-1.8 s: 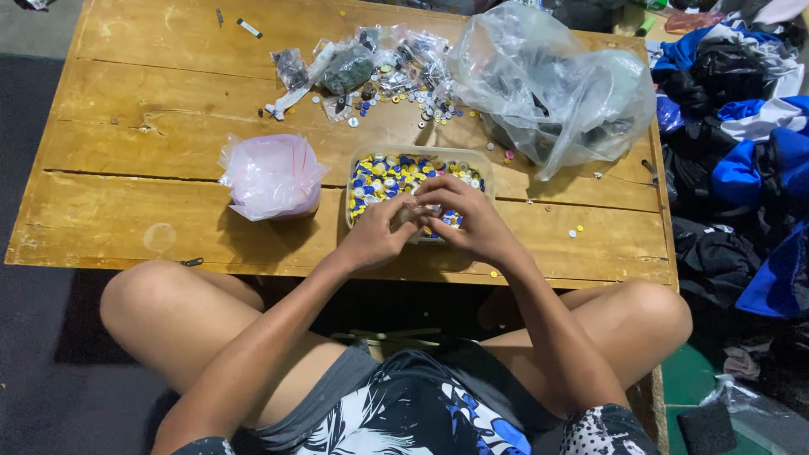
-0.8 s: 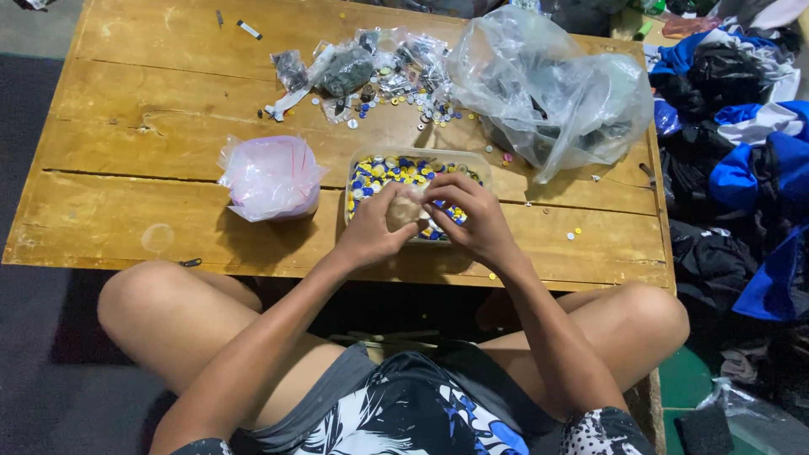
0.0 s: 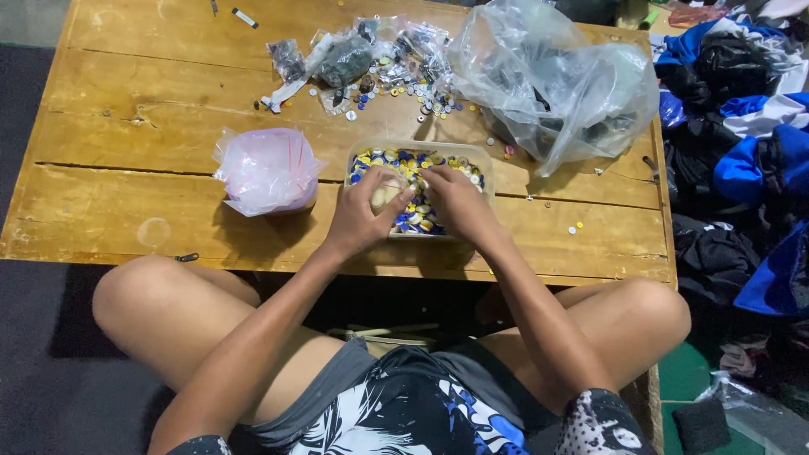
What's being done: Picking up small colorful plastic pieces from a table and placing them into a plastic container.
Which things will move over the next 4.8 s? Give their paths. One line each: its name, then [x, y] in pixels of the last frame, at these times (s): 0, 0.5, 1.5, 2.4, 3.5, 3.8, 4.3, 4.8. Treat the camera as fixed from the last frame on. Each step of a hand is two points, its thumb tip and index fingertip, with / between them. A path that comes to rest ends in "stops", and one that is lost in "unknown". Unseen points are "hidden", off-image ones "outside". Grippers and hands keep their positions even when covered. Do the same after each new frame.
small clear bag of cream buttons: [387, 193] [382, 189] [392, 200] [401, 207] [403, 204] [411, 204] [409, 210] [408, 212]
left hand: [411, 195]/[401, 185] [405, 197]/[394, 180] [410, 209]/[401, 190] [413, 221]/[405, 202] [405, 215]/[414, 188] [416, 227]/[424, 190] [412, 228]/[418, 217] [415, 222]/[426, 207]
right hand: [433, 190]/[419, 174] [427, 185]/[430, 163] [442, 170]/[438, 154] [408, 213]/[401, 201] [420, 206]/[406, 192] [429, 202]/[420, 182] [421, 213]/[416, 203] [422, 213]/[414, 198]

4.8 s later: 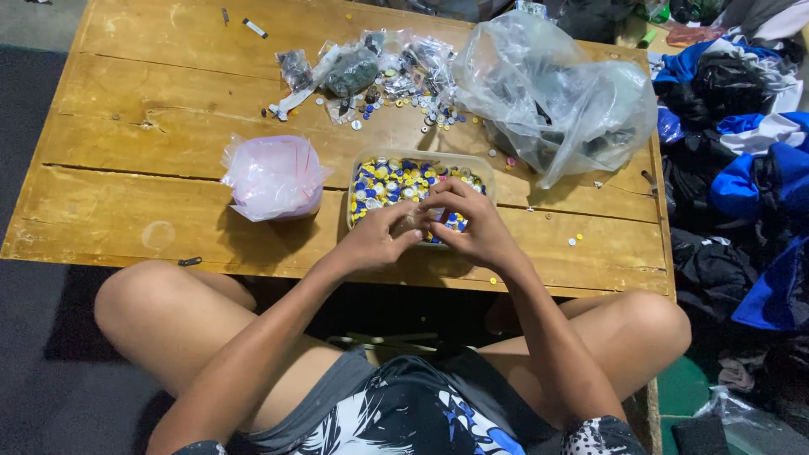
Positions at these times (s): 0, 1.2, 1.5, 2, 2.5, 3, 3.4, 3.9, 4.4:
small clear bag of cream buttons: [412, 221] [387, 199] [387, 198] [384, 198] [385, 199] [394, 204] [408, 212] stops
left hand: [419, 232]/[430, 217] [411, 198]/[395, 182] [410, 198]/[394, 184] [409, 196]/[394, 181] [408, 198]/[395, 182] [415, 208]/[400, 190] [424, 225]/[414, 200] [419, 226]/[413, 205] [422, 226]/[422, 200]
right hand: [426, 223]/[419, 208] [429, 207]/[441, 172] [419, 217]/[413, 191] [440, 194]/[431, 177] [422, 196]/[413, 186] [432, 187]/[429, 179] [425, 203]/[427, 193] [418, 216]/[405, 203] [421, 208]/[421, 198]

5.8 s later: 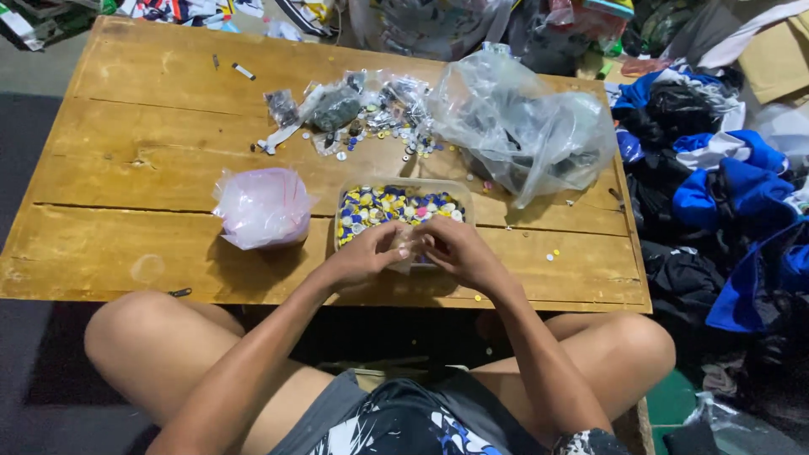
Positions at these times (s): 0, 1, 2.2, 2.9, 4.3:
small clear bag of cream buttons: [404, 244] [394, 241] [355, 208] [370, 214] [402, 240]
left hand: [411, 254]/[419, 237] [406, 247]/[409, 233] [370, 206]/[368, 192] [392, 214]/[383, 202] [398, 260]/[406, 241]
right hand: [421, 248]/[412, 237] [410, 245]/[408, 235] [408, 224]/[402, 208] [429, 205]/[422, 193] [408, 249]/[400, 239]

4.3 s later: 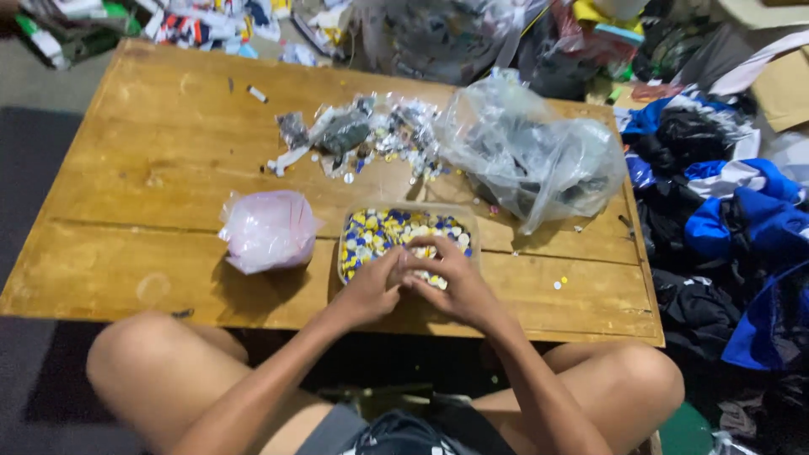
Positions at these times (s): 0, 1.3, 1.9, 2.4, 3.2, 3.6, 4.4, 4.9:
small clear bag of cream buttons: [403, 269] [407, 280] [405, 282] [410, 287] [403, 282] [398, 279] [389, 268] [390, 274]
left hand: [399, 288]/[407, 269] [414, 291]/[414, 281] [405, 294]/[422, 273] [414, 301]/[421, 280] [414, 307]/[418, 266] [411, 292]/[412, 268] [409, 278]/[400, 261] [407, 294]/[406, 269]
right hand: [408, 279]/[401, 269] [423, 280]/[416, 272] [426, 287]/[414, 274] [428, 288]/[415, 273] [424, 290]/[414, 276] [432, 274]/[422, 245] [421, 261]/[415, 243] [433, 248]/[422, 225]

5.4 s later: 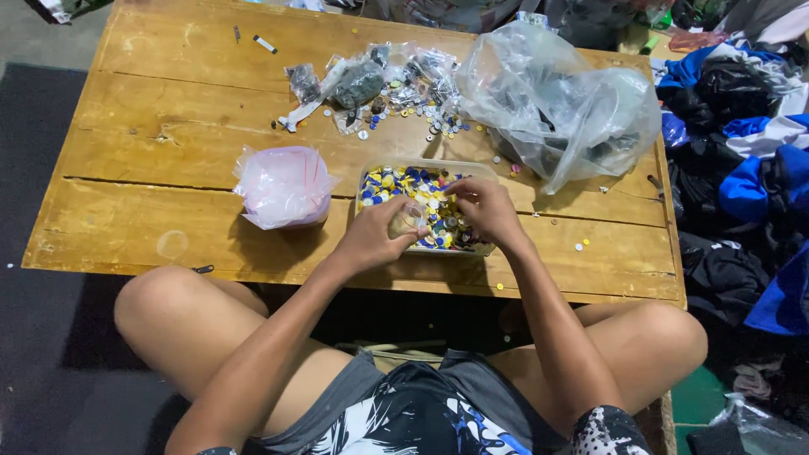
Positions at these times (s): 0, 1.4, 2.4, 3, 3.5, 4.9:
small clear bag of cream buttons: [407, 221] [409, 222] [395, 211] [389, 204] [400, 212] [412, 226]
left hand: [420, 241]/[419, 216] [417, 241]/[417, 212] [423, 212]/[406, 204] [411, 210]/[395, 185] [416, 220]/[412, 194] [426, 243]/[417, 222]
right hand: [455, 200]/[444, 191] [418, 218]/[416, 208] [443, 187]/[436, 172] [437, 202]/[431, 190] [443, 206]/[433, 187] [433, 219]/[426, 210]

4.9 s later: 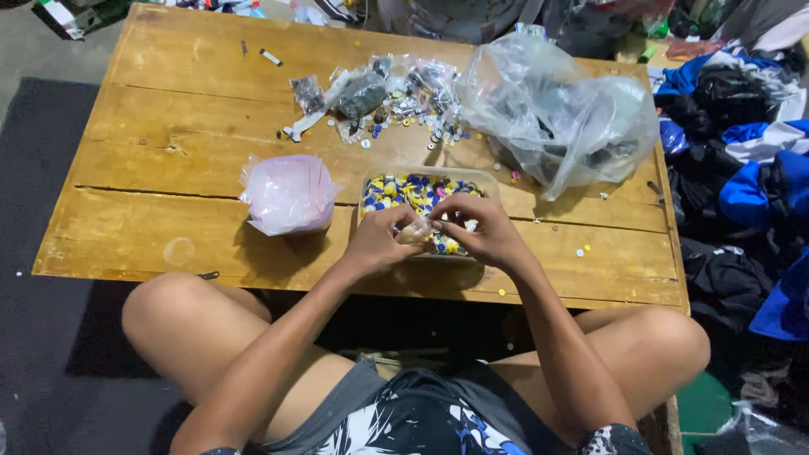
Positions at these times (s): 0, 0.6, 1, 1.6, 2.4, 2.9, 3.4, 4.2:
left hand: [428, 248]/[419, 227] [431, 237]/[428, 224] [425, 252]/[424, 228] [428, 250]/[438, 223] [429, 249]/[442, 227] [433, 257]/[442, 231] [431, 254]/[440, 231] [429, 254]/[431, 227]
right hand: [434, 224]/[428, 216] [443, 214]/[427, 210] [430, 232]/[420, 223] [438, 234]/[434, 222] [445, 232]/[446, 226] [443, 240]/[437, 231] [443, 240]/[435, 232] [457, 222]/[450, 203]

